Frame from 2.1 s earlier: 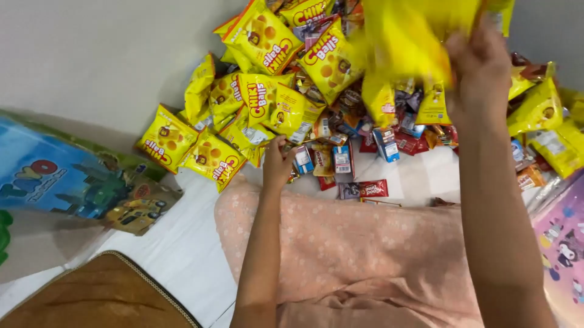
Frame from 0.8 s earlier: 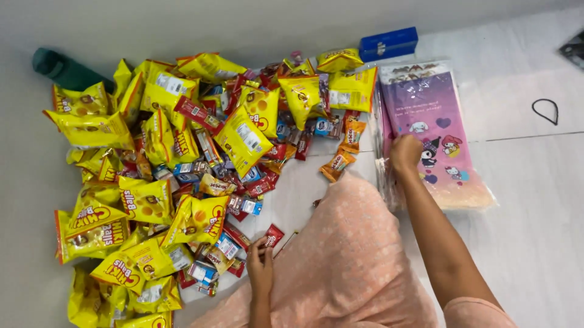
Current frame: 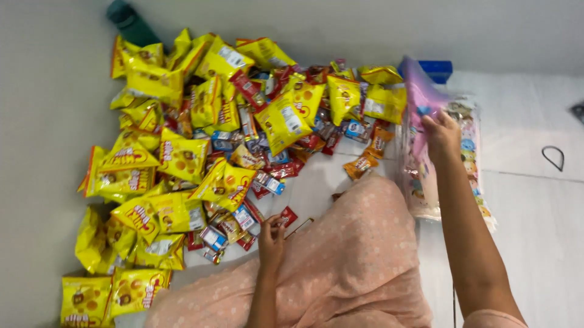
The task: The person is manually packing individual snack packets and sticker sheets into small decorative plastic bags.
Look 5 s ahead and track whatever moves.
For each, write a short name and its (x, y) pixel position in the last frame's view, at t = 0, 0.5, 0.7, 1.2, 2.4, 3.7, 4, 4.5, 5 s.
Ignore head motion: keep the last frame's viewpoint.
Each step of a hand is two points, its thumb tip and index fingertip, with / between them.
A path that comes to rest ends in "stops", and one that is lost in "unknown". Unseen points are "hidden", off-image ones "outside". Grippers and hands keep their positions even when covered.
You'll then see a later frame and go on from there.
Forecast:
pink and purple cartoon gift bag: (423, 128) (230, 218) (234, 213) (252, 210) (247, 209) (236, 211) (233, 212) (229, 213) (244, 216)
small blue milk carton: (269, 183) hidden hidden hidden hidden (275, 182) (288, 175) (258, 243) (283, 236)
left hand: (282, 227)/(280, 217) (150, 265)/(194, 223) (235, 255)/(219, 234) (242, 245)/(237, 239) (249, 244)/(238, 236) (257, 268)/(258, 249) (259, 264)/(249, 238) (251, 270)/(235, 238) (244, 268)/(246, 241)
right hand: (422, 118)/(430, 110) (257, 219)/(252, 228) (257, 212)/(260, 220) (289, 236)/(265, 215) (274, 221)/(278, 214) (277, 193)/(281, 177) (294, 181)/(301, 169) (266, 247)/(256, 234) (291, 241)/(285, 226)

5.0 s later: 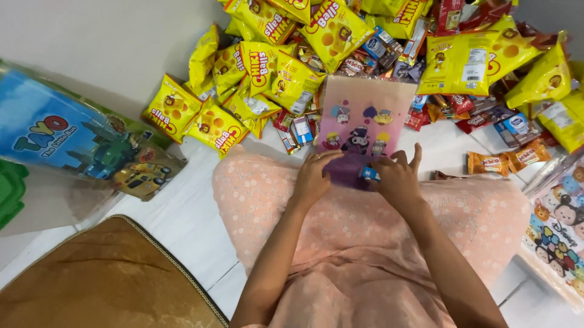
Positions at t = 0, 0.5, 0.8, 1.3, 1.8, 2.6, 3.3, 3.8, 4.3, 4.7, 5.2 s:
pink and purple cartoon gift bag: (361, 130) (357, 118) stops
small blue milk carton: (370, 173) (365, 156) (369, 158) stops
thin brown and gold snack stick: hidden hidden hidden hidden (404, 162) (360, 155) (357, 160) stops
red snack packet: (417, 119) (417, 119) (417, 119) (417, 119) (417, 119) (417, 119) (409, 133) (411, 149) (373, 166) (348, 178) (348, 178)
cream and gold snack packet: hidden hidden hidden hidden hidden hidden (405, 121) (405, 121) (405, 121) (406, 132) (407, 145)
left hand: (324, 176)/(344, 154) (324, 162)/(339, 139) (328, 165)/(340, 141) (329, 160)/(340, 140) (329, 160)/(339, 140) (331, 160)/(340, 139) (335, 156)/(341, 137) (333, 157)/(339, 139) stops
right hand: (371, 182)/(376, 166) (370, 164)/(368, 147) (393, 135)/(390, 126) (390, 193)/(396, 186) (414, 156)/(414, 154) (359, 156)/(371, 149) (401, 139)/(414, 131) (415, 156)/(430, 154) (358, 146)/(370, 145) (397, 143)/(394, 123) (397, 154)/(410, 143)

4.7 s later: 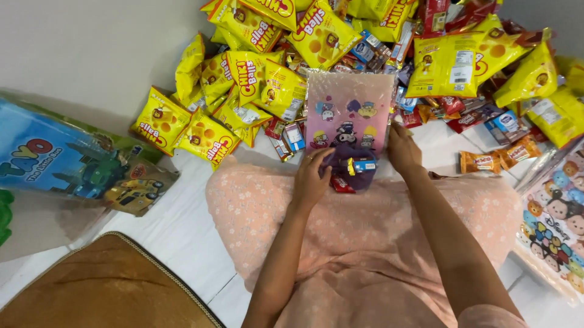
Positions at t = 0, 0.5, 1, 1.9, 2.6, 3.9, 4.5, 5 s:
cream and gold snack packet: (399, 139) (401, 152) (340, 173) stops
right hand: (391, 147)/(387, 127) (391, 161)/(404, 149) (343, 183)/(346, 164) (396, 138)/(392, 121) (401, 136)/(402, 132) (408, 147)/(410, 139) (470, 92)/(471, 74) (433, 118)/(454, 90)

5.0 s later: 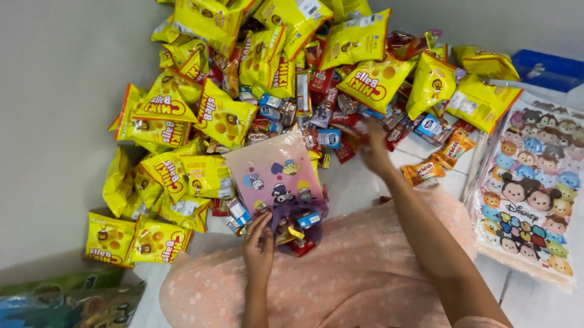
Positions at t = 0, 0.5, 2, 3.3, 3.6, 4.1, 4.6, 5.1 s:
pink and purple cartoon gift bag: (276, 184) (279, 184) (274, 191) (274, 186) (268, 200) (221, 254) outside (189, 324)
thin brown and gold snack stick: (296, 232) (296, 232) (296, 232) (288, 222) hidden hidden hidden hidden
small orange snack packet: (358, 135) (373, 134) (354, 146) (357, 154) stops
left hand: (269, 232)/(270, 215) (271, 232)/(270, 213) (265, 237)/(266, 216) (255, 233)/(253, 235) (235, 241)/(235, 237) (115, 262)/(125, 256) outside outside/(25, 322)
right hand: (361, 145)/(367, 117) (347, 165)/(327, 145) (354, 172)/(358, 169) (331, 207)/(332, 209) (326, 201)/(326, 203) (306, 170)/(309, 181) (284, 197)/(284, 210) (276, 209)/(280, 215)

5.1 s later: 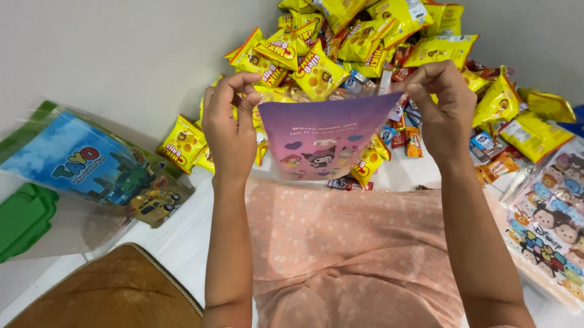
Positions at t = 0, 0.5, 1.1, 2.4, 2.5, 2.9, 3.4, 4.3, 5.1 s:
pink and purple cartoon gift bag: (324, 137) (330, 135) (346, 120) (337, 115) (334, 108) (328, 98) (337, 96) (361, 93) (358, 99)
left hand: (253, 89)/(257, 78) (307, 170)/(288, 146) (319, 168)/(314, 164) (316, 161)/(314, 149) (297, 147)/(303, 141) (307, 133)/(305, 136) (314, 140)/(312, 131) (318, 149)/(319, 148) (339, 171)/(338, 151)
right hand: (409, 82)/(413, 84) (392, 80)/(396, 79) (339, 175)/(346, 173) (354, 174)/(359, 160) (356, 179)/(361, 157) (361, 165)/(365, 148) (370, 156)/(370, 137) (382, 155)/(384, 133) (382, 152)/(381, 132)

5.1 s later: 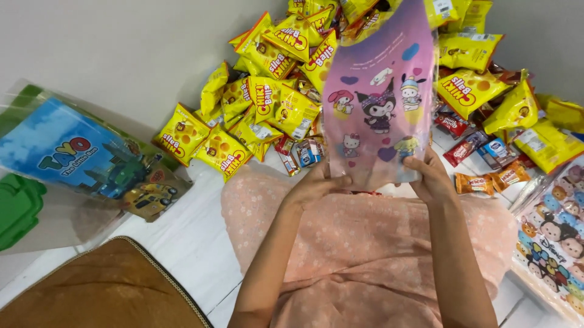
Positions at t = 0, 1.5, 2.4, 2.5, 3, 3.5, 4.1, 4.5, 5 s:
pink and purple cartoon gift bag: (379, 102) (371, 137) (374, 102) (369, 102) (334, 130) (370, 118) (381, 127) (383, 135) (384, 140)
left hand: (352, 178)/(352, 156) (365, 195)/(346, 162) (345, 135)/(335, 153) (343, 134)/(329, 153) (314, 153)/(311, 159) (329, 148)/(329, 149) (363, 106)/(354, 94) (362, 100)/(367, 94) (360, 113)/(366, 120)
right hand: (400, 161)/(400, 139) (394, 201)/(405, 170) (395, 164)/(398, 143) (394, 163)/(396, 144) (343, 185)/(344, 179) (366, 176)/(374, 158) (426, 114)/(442, 100) (446, 110)/(442, 107) (434, 120)/(418, 109)

